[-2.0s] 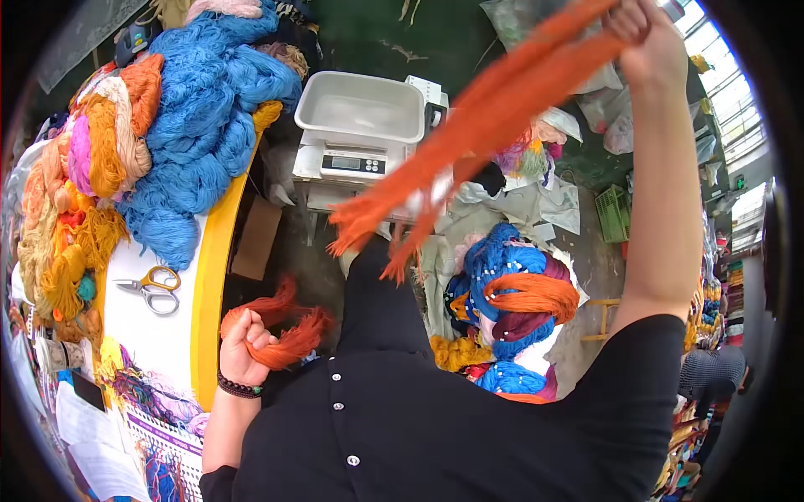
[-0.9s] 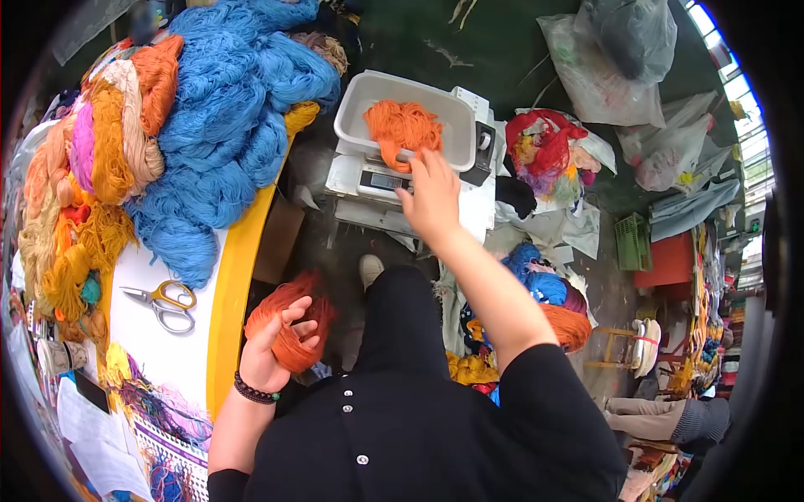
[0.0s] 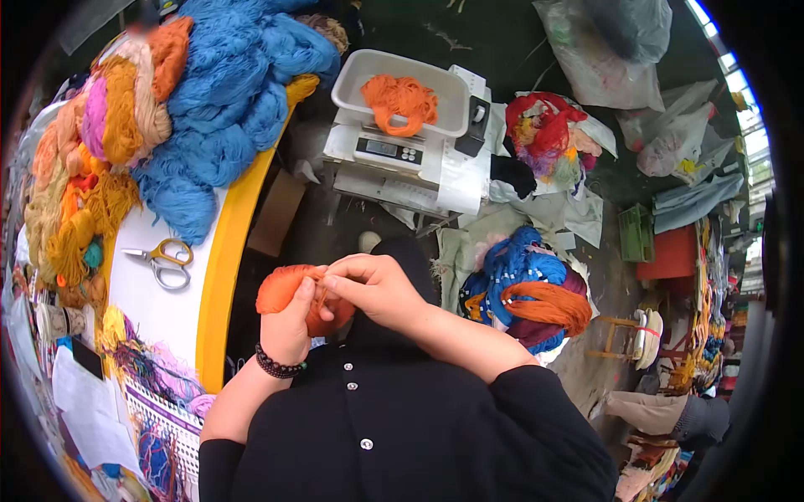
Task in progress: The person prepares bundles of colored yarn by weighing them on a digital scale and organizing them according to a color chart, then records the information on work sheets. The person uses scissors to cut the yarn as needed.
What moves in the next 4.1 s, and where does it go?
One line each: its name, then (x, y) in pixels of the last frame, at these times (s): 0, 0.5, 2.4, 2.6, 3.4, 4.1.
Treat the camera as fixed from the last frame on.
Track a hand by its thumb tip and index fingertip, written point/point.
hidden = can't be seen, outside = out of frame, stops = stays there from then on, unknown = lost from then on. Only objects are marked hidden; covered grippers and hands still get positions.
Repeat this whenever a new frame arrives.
left hand: (310, 282)/(320, 270) (325, 292)/(329, 269) unknown

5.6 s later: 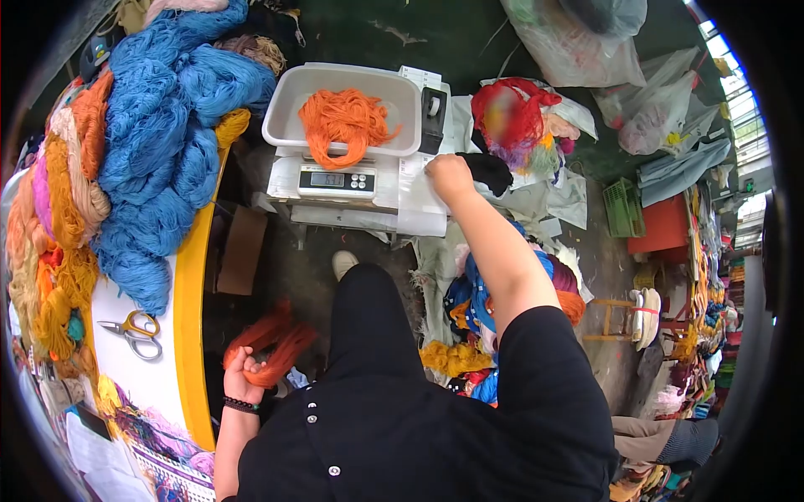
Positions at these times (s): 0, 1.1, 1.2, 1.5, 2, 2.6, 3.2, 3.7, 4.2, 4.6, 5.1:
large orange yarn hank: (271, 348) (254, 356) (245, 358) (220, 381) (216, 417) (224, 437) (225, 439) (222, 442) (221, 439) (231, 464) (231, 459)
small orange yarn bundle: (343, 123) (342, 115) (335, 117) (479, 142) (280, 341) (276, 358) (280, 360) (296, 360) (295, 370) (299, 411) (275, 399)
small white label: hidden (311, 124) (299, 145) (266, 209) (215, 366) (221, 386) (225, 390) (237, 384) (208, 445) (234, 443) (270, 453)
left hand: (239, 347)/(246, 351) (220, 352)/(232, 348) (202, 360)/(219, 346) (186, 383)/(204, 373) (240, 423)/(240, 386) (253, 441)/(247, 402) (251, 441)/(251, 408) (237, 442)/(239, 421) (245, 441)/(264, 412) (274, 478)/(282, 461) (265, 463)/(272, 455)
right hand: (434, 172)/(434, 173) (343, 164)/(318, 131) (336, 149)/(320, 105) unknown

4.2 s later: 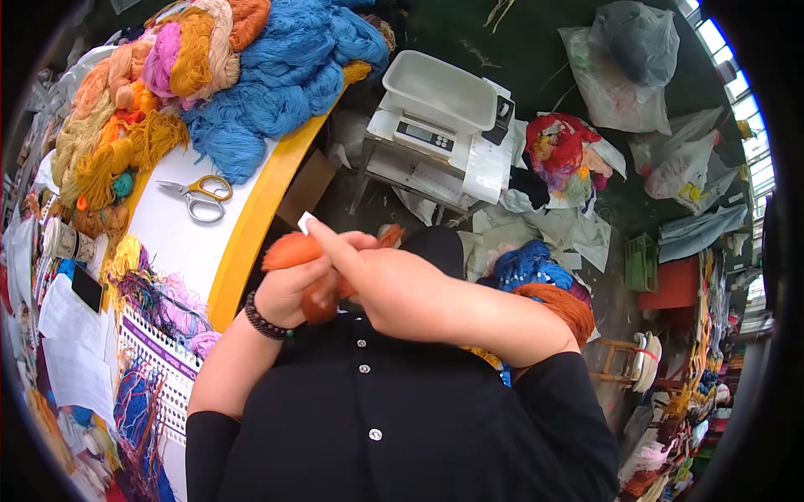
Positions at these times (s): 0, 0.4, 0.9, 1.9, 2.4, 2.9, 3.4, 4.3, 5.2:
large orange yarn hank: (294, 256) (300, 272) (304, 266) (290, 291) (313, 264) (313, 261) (315, 253) (342, 220) (349, 229)
small orange yarn bundle: (371, 245) (364, 280) (354, 263) (341, 265) (358, 262) (363, 264) (359, 246) (382, 211) (389, 216)
small white label: (305, 222) (334, 230) (364, 257) (356, 267) (369, 261) (368, 256) (369, 248) (364, 214) (367, 218)
left hand: (326, 255)/(354, 240) (348, 292)/(357, 284) (346, 272)/(349, 276) (341, 273)/(348, 272) (354, 273)/(358, 275) (349, 263)/(353, 267) (358, 262)/(359, 259) (345, 223)/(348, 225) (348, 226)/(351, 228)
right hand: (363, 288)/(319, 216) (366, 283)/(349, 226) (367, 274)/(368, 253) (355, 280)/(351, 259) (371, 273)/(366, 268) (369, 263)/(370, 254) (374, 253)/(373, 249) (504, 125)/(506, 129) (501, 133)/(504, 134)

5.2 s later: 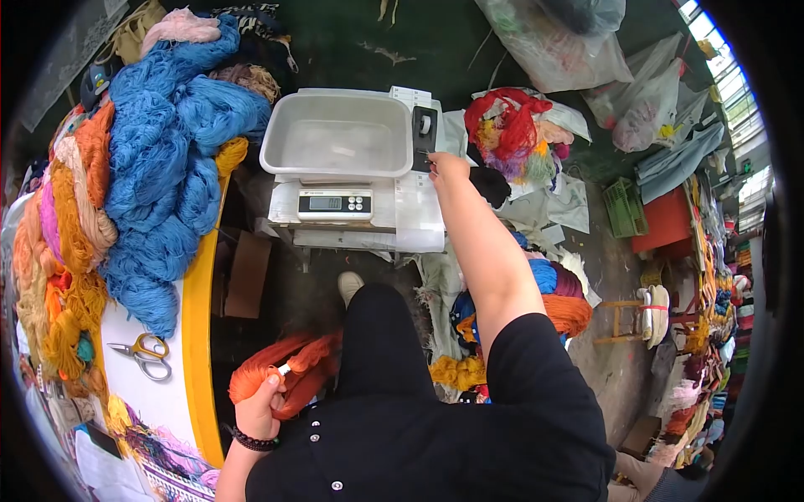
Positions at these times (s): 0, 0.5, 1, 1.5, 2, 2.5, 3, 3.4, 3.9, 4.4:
large orange yarn hank: (274, 379) (263, 377) (239, 396) (241, 438) (223, 442) (225, 440) (218, 460) (231, 457) (229, 490) (266, 422)
small orange yarn bundle: (306, 356) (296, 353) (282, 373) (284, 407) (354, 357) (376, 375) stops
small white label: (284, 369) (279, 364) (283, 360) (297, 385) (279, 376) (410, 362) stops
left hand: (271, 378)/(275, 376) (267, 373)/(272, 378) (256, 393)/(261, 388) (264, 437)/(267, 430) (231, 451)/(235, 421) (207, 424)/(228, 409) (200, 464)/(232, 430) (217, 455)/(228, 436) (177, 469)/(199, 473) (92, 392)/(93, 400)
right hand: (428, 156)/(433, 155) (427, 162)/(434, 167) (291, 400)/(280, 391) (285, 430)/(269, 423) (466, 352)/(445, 331) (427, 385)/(424, 364) (245, 469)/(245, 457) (249, 452)/(240, 442) (280, 483)/(274, 478) (614, 246)/(612, 250)

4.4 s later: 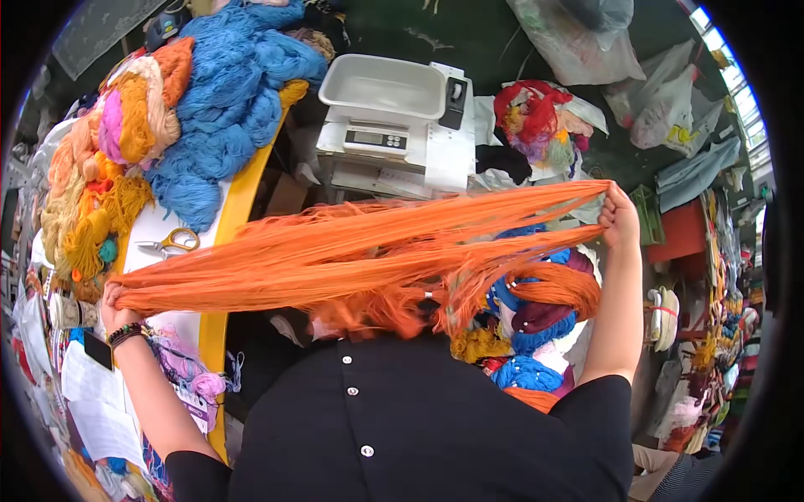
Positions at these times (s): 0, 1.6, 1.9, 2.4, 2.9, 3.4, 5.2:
large orange yarn hank: (289, 270) hidden (265, 272) (274, 254) (278, 249) (273, 252) hidden

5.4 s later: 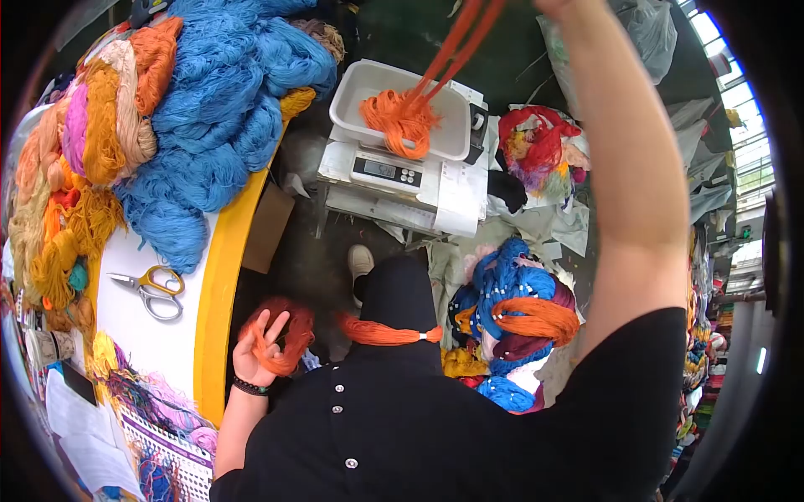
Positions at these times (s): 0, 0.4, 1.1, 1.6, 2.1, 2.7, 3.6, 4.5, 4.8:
large orange yarn hank: hidden (294, 332) (290, 342) (306, 329) (299, 335) (301, 337) (274, 330) (286, 347) (279, 344)
small white label: hidden hidden hidden hidden hidden (456, 168) (374, 174) (310, 264) (309, 263)

